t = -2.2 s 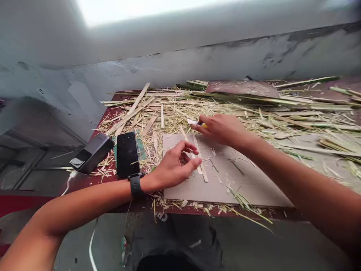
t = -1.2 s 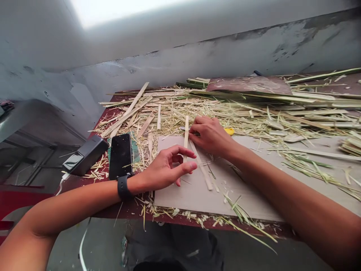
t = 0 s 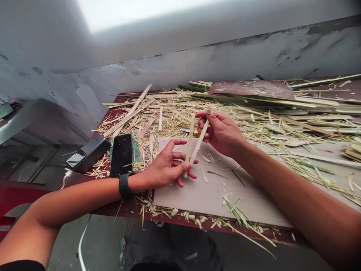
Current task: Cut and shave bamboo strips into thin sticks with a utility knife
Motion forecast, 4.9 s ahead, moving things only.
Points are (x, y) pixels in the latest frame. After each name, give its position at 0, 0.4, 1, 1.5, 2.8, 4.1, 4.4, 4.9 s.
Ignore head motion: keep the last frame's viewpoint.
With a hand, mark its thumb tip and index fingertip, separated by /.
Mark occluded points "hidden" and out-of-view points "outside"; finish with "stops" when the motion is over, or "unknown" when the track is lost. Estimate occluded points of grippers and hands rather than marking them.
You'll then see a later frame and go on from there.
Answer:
pale bamboo strip: (190, 145) (192, 149) (192, 152) (189, 157) (188, 156) (188, 155) (188, 154) (189, 152)
pale bamboo strip: (200, 141) (196, 149) (195, 152) (192, 158) (191, 156) (192, 156) (192, 154) (193, 150)
left hand: (197, 165)/(188, 145) (199, 168)/(194, 148) (200, 170)/(197, 153) (197, 176)/(200, 174) (202, 175)/(206, 169) (200, 174)/(205, 170) (201, 173)/(204, 168) (204, 170)/(201, 170)
right hand: (202, 107)/(196, 117) (195, 118)/(186, 126) (191, 128)/(183, 133) (188, 134)/(181, 141) (187, 146)/(189, 156) (186, 149)/(187, 157) (186, 146)/(185, 153) (188, 140)/(183, 145)

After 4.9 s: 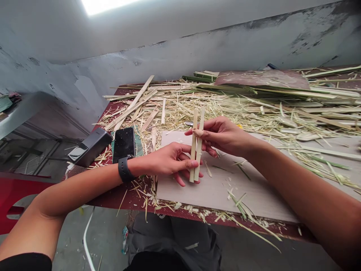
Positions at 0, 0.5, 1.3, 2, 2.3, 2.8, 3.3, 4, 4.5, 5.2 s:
pale bamboo strip: (193, 145) (194, 142) (193, 138) (191, 135) (191, 133) (186, 130) (186, 131) (189, 130) stops
pale bamboo strip: (199, 144) (199, 142) (198, 138) (196, 135) (197, 133) (197, 130) stops
left hand: (210, 164)/(206, 164) (208, 165)/(209, 158) (203, 177)/(206, 159) (204, 172)/(201, 157) (203, 171)/(201, 158) (205, 168)/(198, 153) (202, 166)/(198, 153) (203, 167)/(201, 155) stops
right hand: (193, 133)/(187, 139) (191, 134)/(188, 141) (191, 131)/(190, 140) (200, 116)/(200, 132) (194, 125)/(203, 136) (198, 116)/(202, 131) (195, 121)/(203, 135) (196, 120)/(202, 136) (194, 123)/(203, 136) (190, 129)/(200, 140)

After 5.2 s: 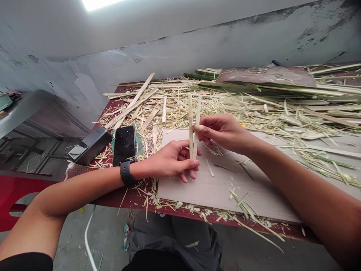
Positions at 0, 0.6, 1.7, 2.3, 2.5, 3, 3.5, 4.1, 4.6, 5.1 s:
left hand: (205, 165)/(201, 155) (205, 167)/(201, 160) (205, 161)/(200, 160) (205, 163)/(201, 160) (206, 163)/(201, 160) (207, 164)/(201, 160) stops
right hand: (192, 127)/(202, 139) (194, 132)/(205, 142) (191, 135)/(204, 143) (191, 137)/(204, 144) (191, 137)/(204, 144) (191, 138)/(205, 144) stops

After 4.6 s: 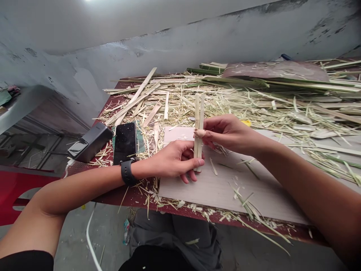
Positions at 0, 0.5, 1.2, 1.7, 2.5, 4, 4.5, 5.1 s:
yellow utility knife: (246, 123) (246, 123) (246, 123) (246, 123) (246, 123) (246, 123) (246, 123) (217, 121)
pale bamboo strip: (197, 132) (197, 132) (196, 130) (195, 132) (195, 133) (196, 123) (191, 125) (195, 129)
pale bamboo strip: (201, 132) (201, 132) (200, 131) (199, 132) (199, 132) (208, 118) (199, 121) (200, 127)
left hand: (209, 165)/(202, 161) (206, 163)/(203, 161) (206, 159)/(209, 157) (211, 161)/(207, 157) (209, 159)/(210, 154) (203, 155)/(203, 163) (203, 150)/(207, 160) (202, 151)/(204, 158)
right hand: (195, 137)/(210, 143) (195, 137)/(211, 144) (196, 144)/(198, 148) (197, 141)/(203, 148) (195, 143)/(206, 147) (197, 136)/(198, 140) (201, 119)/(204, 122) (206, 122)/(206, 121)

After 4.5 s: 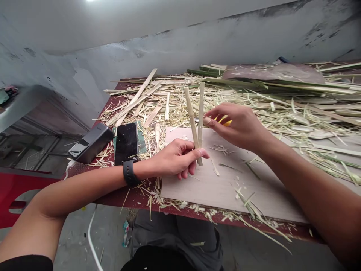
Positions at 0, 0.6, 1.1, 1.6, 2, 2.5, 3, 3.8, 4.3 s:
yellow utility knife: (226, 123) (218, 122) (215, 122) (218, 112) (225, 101) (210, 118) (208, 121) (208, 124) (213, 119)
pale bamboo strip: (193, 126) (196, 130) stops
pale bamboo strip: (201, 121) (201, 127) (200, 130) (199, 129) (199, 129) (197, 133) (197, 133) (196, 134) (198, 131)
right hand: (202, 120)/(205, 122) (207, 122)/(207, 122) (205, 123)/(203, 120) (210, 109)/(204, 105) (214, 103)/(217, 100) (201, 121)/(199, 117) (200, 126)/(195, 123) (199, 128)/(191, 119) (201, 124)/(203, 121)

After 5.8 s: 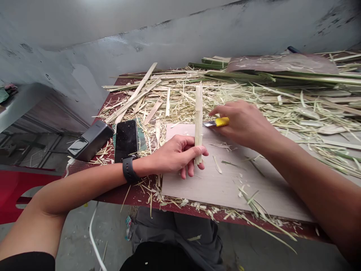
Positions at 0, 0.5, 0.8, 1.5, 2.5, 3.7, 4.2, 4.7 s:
yellow utility knife: (219, 122) (213, 131) (216, 130) (217, 130) (215, 130) (212, 131) (214, 128) (222, 112)
pale bamboo strip: (201, 123) (201, 123) (200, 124) (202, 125) (199, 127) (197, 125) (196, 124) (194, 120)
left hand: (207, 149)/(206, 156) (206, 150)/(206, 156) (207, 150)/(205, 156) (208, 152)/(204, 159) (208, 152)/(204, 160) (203, 146)/(205, 153) (203, 145)/(204, 153) (202, 141)/(202, 150)
right hand: (211, 123)/(209, 120) (199, 137)/(200, 133) (202, 130)/(205, 135) (201, 126)/(208, 135) (198, 127)/(203, 134) (202, 139)/(200, 136) (202, 132)/(202, 130) (212, 107)/(211, 113)

